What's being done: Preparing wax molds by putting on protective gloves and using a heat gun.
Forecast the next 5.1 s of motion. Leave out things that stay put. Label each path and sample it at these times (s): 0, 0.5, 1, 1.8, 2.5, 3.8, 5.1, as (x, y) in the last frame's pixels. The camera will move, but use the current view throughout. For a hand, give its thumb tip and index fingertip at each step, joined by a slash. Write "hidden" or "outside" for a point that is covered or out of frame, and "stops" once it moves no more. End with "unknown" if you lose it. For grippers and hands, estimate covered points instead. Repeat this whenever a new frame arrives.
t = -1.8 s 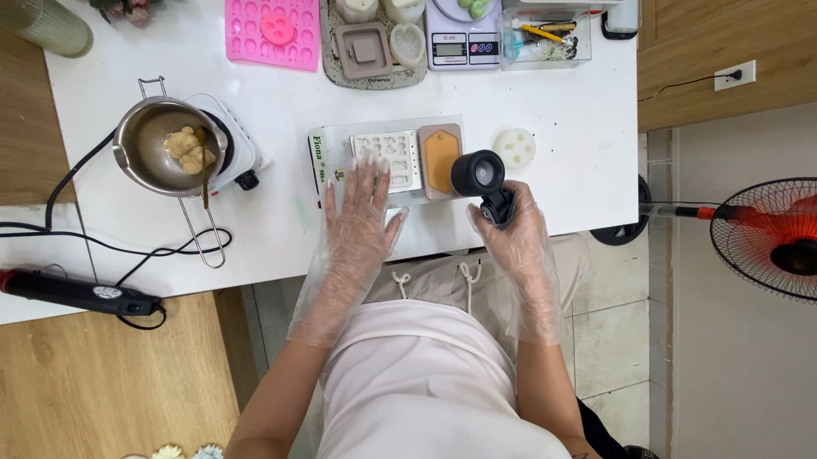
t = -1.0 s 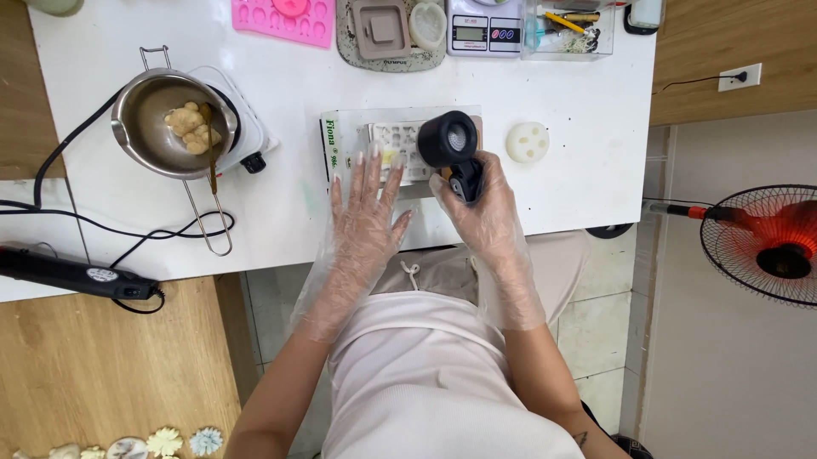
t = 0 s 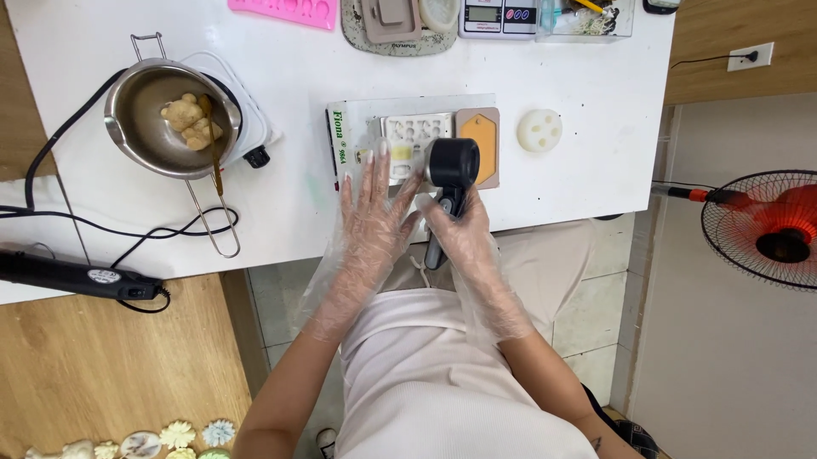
black handheld fan: (451, 180) (441, 176) (431, 175) (440, 176) (506, 183) (507, 107) (441, 173)
left hand: (415, 219)/(419, 171) (412, 221)/(416, 175) (413, 233)/(409, 184) (415, 227)/(384, 166) (396, 193)/(371, 93) (389, 182)/(385, 98) (390, 167)/(381, 79)
right hand: (419, 203)/(431, 188) (407, 194)/(420, 178) (410, 193)/(425, 173) (413, 195)/(428, 176) (473, 195)/(485, 192) (469, 146)/(474, 123) (432, 202)/(432, 173)

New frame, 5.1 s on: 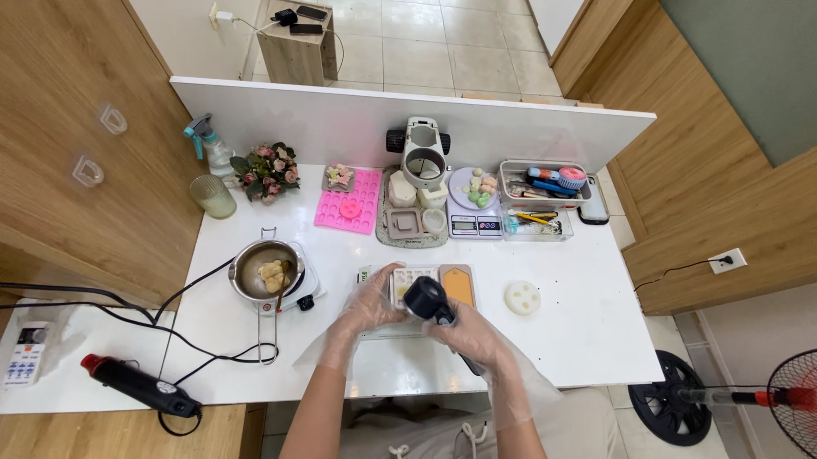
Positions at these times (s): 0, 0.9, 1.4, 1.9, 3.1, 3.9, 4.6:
black handheld fan: (433, 306) (430, 303) (435, 290) (438, 296) (422, 292) (434, 291) (429, 299)
right hand: (426, 323)/(429, 311) (422, 329)/(425, 308) (427, 309)/(432, 291) (428, 317)/(434, 302) (413, 314)/(422, 291) (416, 311)/(424, 301) (414, 312)/(422, 305)

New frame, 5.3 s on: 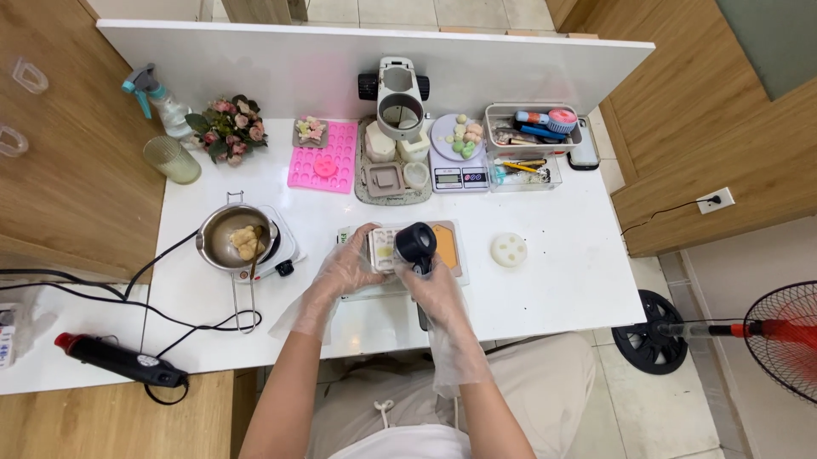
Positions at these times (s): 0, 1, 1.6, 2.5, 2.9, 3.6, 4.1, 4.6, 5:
black handheld fan: (419, 251) (412, 251) (418, 257) (413, 251) (417, 259) (429, 254) (463, 256) (477, 265) (495, 277)
left hand: (387, 283)/(376, 225) (392, 281)/(377, 224) (390, 285)/(377, 226) (389, 288)/(376, 228) (392, 286)/(378, 231) (388, 288)/(374, 232) (384, 288)/(373, 234) (364, 311)/(360, 238) (401, 244)/(373, 199)
right hand: (396, 271)/(407, 258) (391, 274)/(401, 263) (394, 280)/(408, 262) (397, 283)/(403, 261) (405, 283)/(414, 268) (409, 277)/(422, 262) (443, 270)/(464, 265) (458, 276)/(477, 270) (465, 285)/(479, 289)

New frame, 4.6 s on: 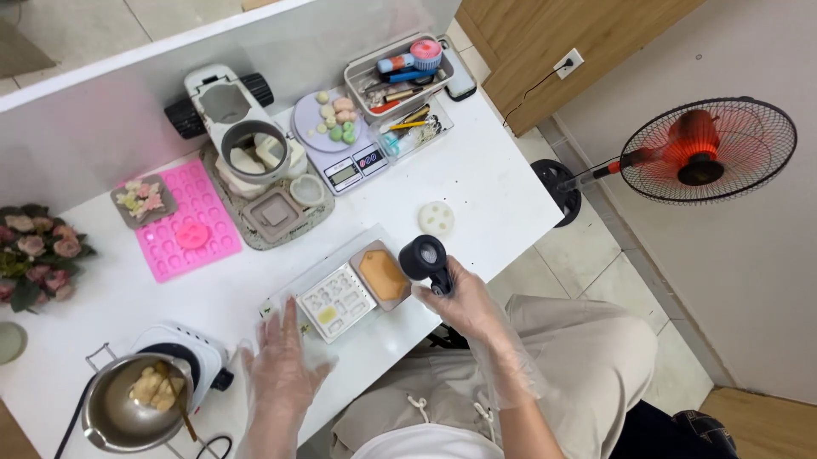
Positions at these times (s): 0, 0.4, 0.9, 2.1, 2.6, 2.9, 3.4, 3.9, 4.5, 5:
black handheld fan: (428, 265) (451, 270) (437, 285) (405, 248) (371, 233) (371, 212) (369, 233) (363, 231) (370, 242) (385, 251)
left hand: (334, 365)/(286, 293) (350, 307)/(288, 276) (384, 241)/(337, 233) (414, 321)/(388, 310) (413, 326)/(404, 317) (408, 332)/(405, 325) (411, 334)/(405, 326) (412, 333)/(407, 325) (407, 330)/(398, 320) (403, 327)/(393, 316)
right hand: (417, 290)/(429, 267) (429, 296)/(439, 285) (414, 317)/(417, 311) (423, 272)/(409, 250) (388, 259)/(376, 237) (383, 244)/(375, 221) (388, 243)/(375, 227) (380, 233)/(368, 215) (393, 254)/(382, 236) (417, 258)/(402, 247)

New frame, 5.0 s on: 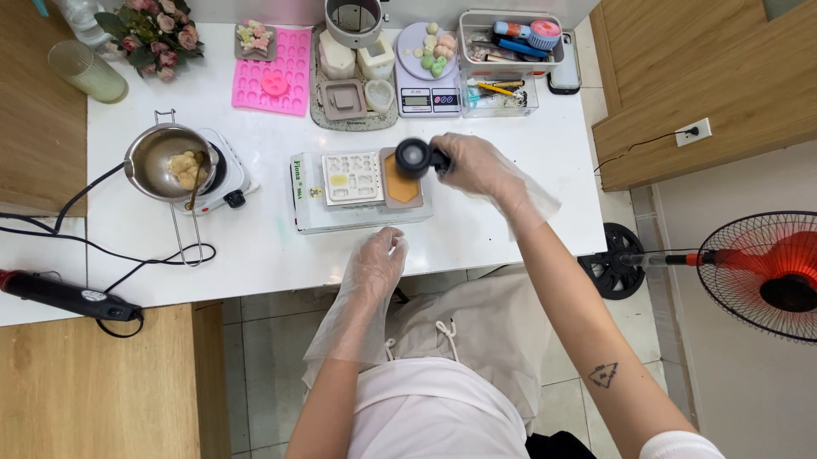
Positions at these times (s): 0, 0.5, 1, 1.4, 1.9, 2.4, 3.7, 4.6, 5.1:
black handheld fan: (420, 158) (423, 141) (424, 138) (428, 170) (413, 173) (421, 163) (450, 151) (454, 163) (464, 166)
left hand: (402, 244)/(399, 233) (398, 245)/(394, 235) (391, 245)/(386, 235) (391, 248)/(386, 238) (393, 253)/(388, 241) (404, 252)/(399, 239) (437, 205)/(412, 160) (411, 215)/(407, 176) (419, 202)/(408, 165)
right hand: (444, 178)/(436, 161) (442, 171)/(435, 152) (441, 174)/(433, 155) (449, 177)/(442, 156) (436, 179)/(430, 160) (436, 178)/(436, 154) (437, 175)/(447, 158) (439, 186)/(449, 169) (444, 188)/(455, 176)

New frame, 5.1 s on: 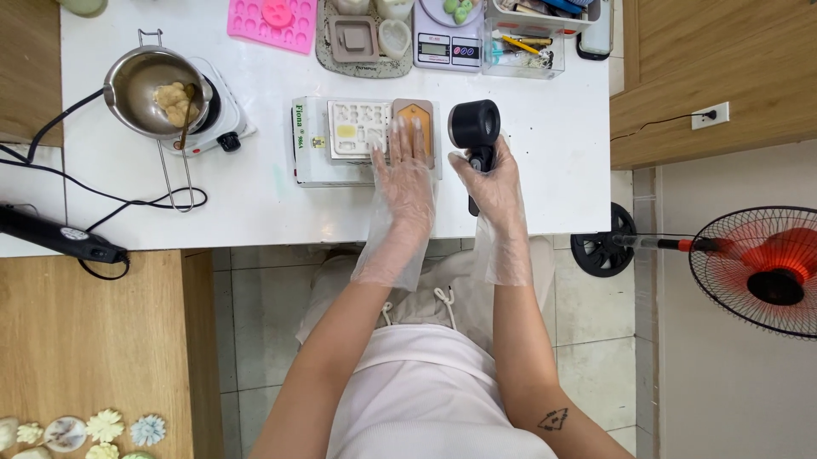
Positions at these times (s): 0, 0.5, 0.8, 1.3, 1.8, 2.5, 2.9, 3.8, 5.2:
black handheld fan: (476, 136) (483, 154) (492, 161) (469, 142) (469, 148) (456, 171) stops
left hand: (421, 166)/(413, 125) (413, 161)/(410, 115) (424, 161)/(412, 113) (404, 200)/(417, 145) (424, 207)/(419, 209) (390, 179)/(399, 192) (392, 181)/(395, 184) (392, 191)/(388, 191) (394, 197)/(390, 197)
right hand: (450, 160)/(464, 146) (460, 172)/(470, 163) (467, 178)/(477, 170) (450, 155)/(459, 156) (449, 160)/(455, 159) (435, 183)/(443, 186) (424, 180)/(427, 178) (423, 180)/(430, 182) (423, 181)/(433, 183)

